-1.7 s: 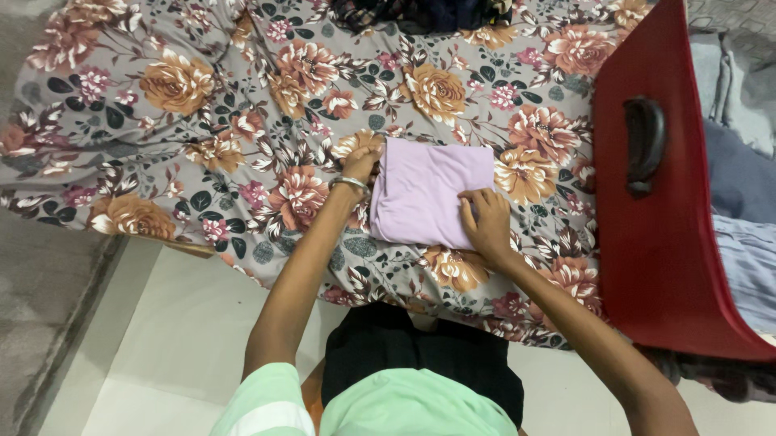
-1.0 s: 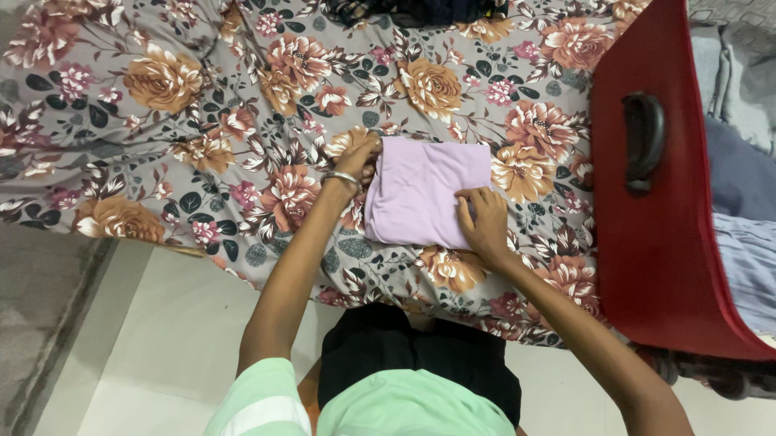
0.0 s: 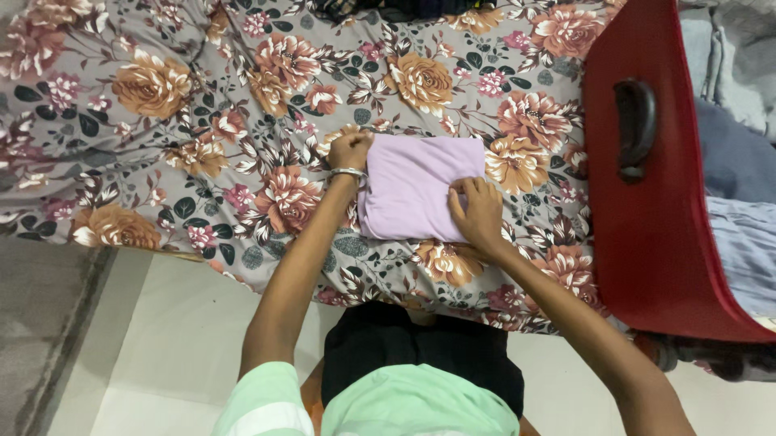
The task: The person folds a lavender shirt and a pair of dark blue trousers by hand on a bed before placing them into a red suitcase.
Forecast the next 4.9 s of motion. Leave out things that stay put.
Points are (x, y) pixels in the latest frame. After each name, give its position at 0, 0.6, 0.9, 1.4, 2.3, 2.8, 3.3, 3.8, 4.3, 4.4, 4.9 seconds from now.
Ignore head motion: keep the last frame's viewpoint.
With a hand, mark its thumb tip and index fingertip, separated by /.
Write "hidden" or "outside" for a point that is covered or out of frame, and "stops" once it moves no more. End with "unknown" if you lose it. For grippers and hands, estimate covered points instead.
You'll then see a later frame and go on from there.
folded lavender shirt: (422, 189) (427, 189) (436, 200) (418, 194) (418, 194) (416, 183) (420, 191) (429, 202) (427, 202) (427, 203) (441, 200)
left hand: (373, 135)/(369, 137) (382, 143)/(366, 144) (376, 152)/(363, 151) (429, 179)/(420, 146) (408, 212)/(391, 174) (364, 172)/(354, 158) (383, 186)/(370, 177) (393, 205)/(377, 180) (391, 210)/(387, 195) (390, 208)/(387, 193) (395, 189)/(397, 187)
right hand: (452, 194)/(455, 189) (482, 145)/(485, 154) (498, 158)/(501, 165) (431, 173)/(435, 143) (418, 201)/(424, 169) (459, 182)/(488, 147) (466, 182)/(475, 187) (465, 203)/(471, 199) (469, 204)/(470, 195) (467, 206)/(470, 195) (481, 196)/(482, 185)

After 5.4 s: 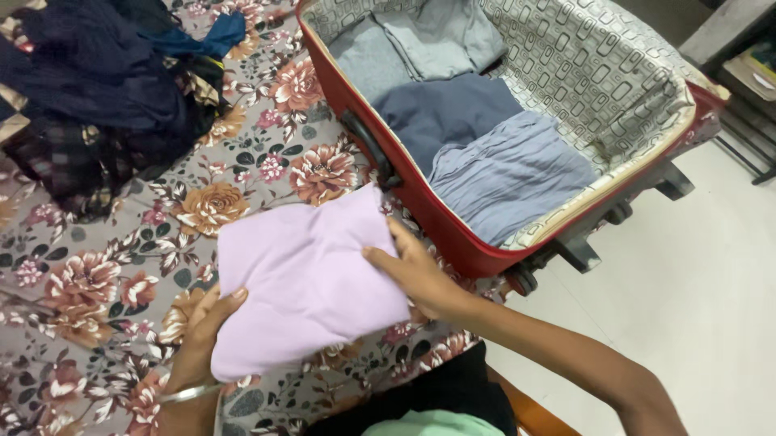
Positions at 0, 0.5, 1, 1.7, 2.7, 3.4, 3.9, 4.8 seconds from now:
folded lavender shirt: (310, 281) (414, 163) (577, 62) (590, 110) (425, 21) (438, 31) (433, 30) (429, 25)
left hand: (242, 293)/(255, 275) (338, 173)/(350, 174) (513, 52)/(510, 53) (544, 100)/(550, 81) (396, 41)/(372, 23) (431, 44)/(424, 14) (426, 51)/(424, 45) (430, 41)/(402, 7)
right hand: (366, 253)/(367, 221) (482, 134)/(479, 105) (637, 52)/(634, 40) (630, 131)/(665, 96) unknown

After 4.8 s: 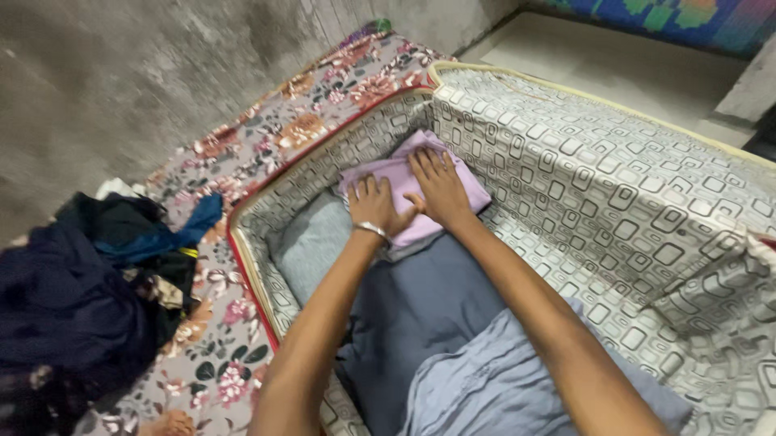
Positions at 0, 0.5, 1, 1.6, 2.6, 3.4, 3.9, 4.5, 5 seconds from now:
left hand: (418, 210)/(380, 175) (415, 215)/(377, 182) (426, 212)/(383, 183) (428, 215)/(396, 178) outside/(235, 406) outside outside outside outside
right hand: (406, 196)/(414, 156) (400, 197)/(411, 154) (419, 192)/(425, 163) (473, 324)/(470, 276) (488, 412)/(533, 347) outside outside outside outside

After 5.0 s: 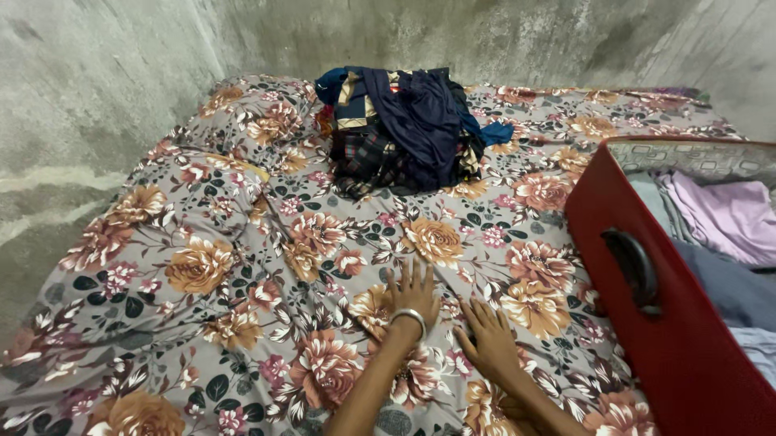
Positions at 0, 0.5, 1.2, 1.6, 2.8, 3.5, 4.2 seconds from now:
dark blue trousers: (422, 121) (422, 121) (422, 121) (404, 120) (417, 199) (429, 204) (439, 214)
left hand: (438, 299)/(426, 266) (431, 296)/(419, 268) (416, 272)/(416, 275) (428, 146)/(422, 133) (373, 254)/(359, 236) (480, 244)/(483, 228) (435, 286)/(436, 279)
right hand: (457, 330)/(465, 302) (431, 245)/(437, 217) (401, 153)/(428, 115) (409, 150)/(422, 123) (438, 265)/(445, 263) (447, 317)/(450, 292) (453, 304)/(463, 282)

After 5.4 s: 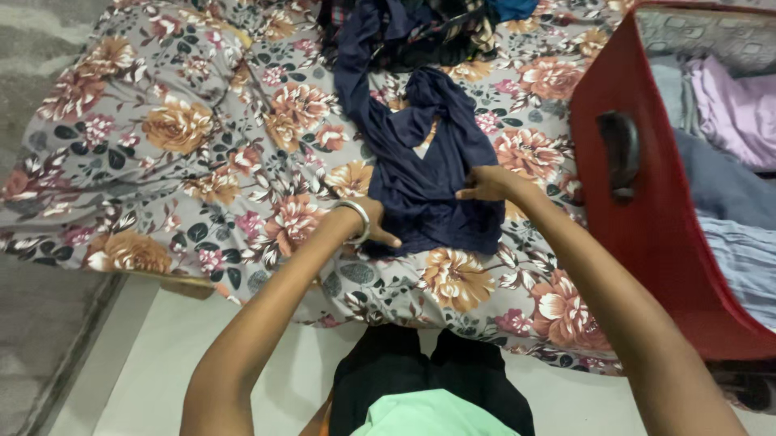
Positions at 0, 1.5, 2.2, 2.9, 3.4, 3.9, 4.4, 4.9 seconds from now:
dark blue trousers: (424, 176) (412, 190) (409, 205) (404, 196) (410, 183) (423, 198) (426, 202) (418, 208)
left hand: (391, 248)/(366, 227) (350, 257)/(328, 230) (348, 181)/(336, 174) (370, 157)/(349, 148) (364, 145)/(359, 143) (397, 200)/(405, 202) (431, 179)/(424, 167) (398, 261)/(397, 258)
right hand: (457, 200)/(471, 189) (479, 202)/(503, 194) (449, 195)/(461, 154) (437, 178)/(437, 158) (448, 188)/(435, 150) (447, 194)/(431, 160) (434, 166)/(434, 164) (427, 259)/(426, 262)

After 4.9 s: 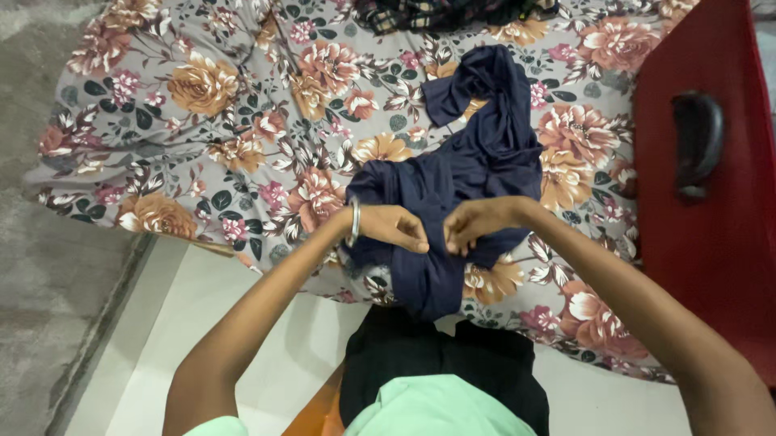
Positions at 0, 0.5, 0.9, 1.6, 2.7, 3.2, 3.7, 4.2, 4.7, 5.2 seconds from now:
dark blue trousers: (451, 194) (452, 209) (438, 188) (428, 171) (452, 148) (437, 141) (434, 141) (434, 188) (439, 198) (443, 208)
left hand: (424, 249)/(423, 245) (410, 261)/(426, 252) (303, 89)/(320, 92) (375, 141)/(366, 109) (449, 77)/(424, 44) (393, 182)/(381, 150) (367, 216)/(367, 175) (356, 254)/(349, 238) (438, 167)/(427, 177) (512, 103)/(475, 94)
right hand: (455, 249)/(454, 251) (470, 285)/(423, 225) (421, 259)/(401, 242) (456, 131)/(462, 97) (469, 86)/(499, 45) (507, 102)/(520, 91) (465, 192)/(470, 163) (496, 286)/(477, 267) (485, 188)/(490, 180) (477, 178)/(488, 171)

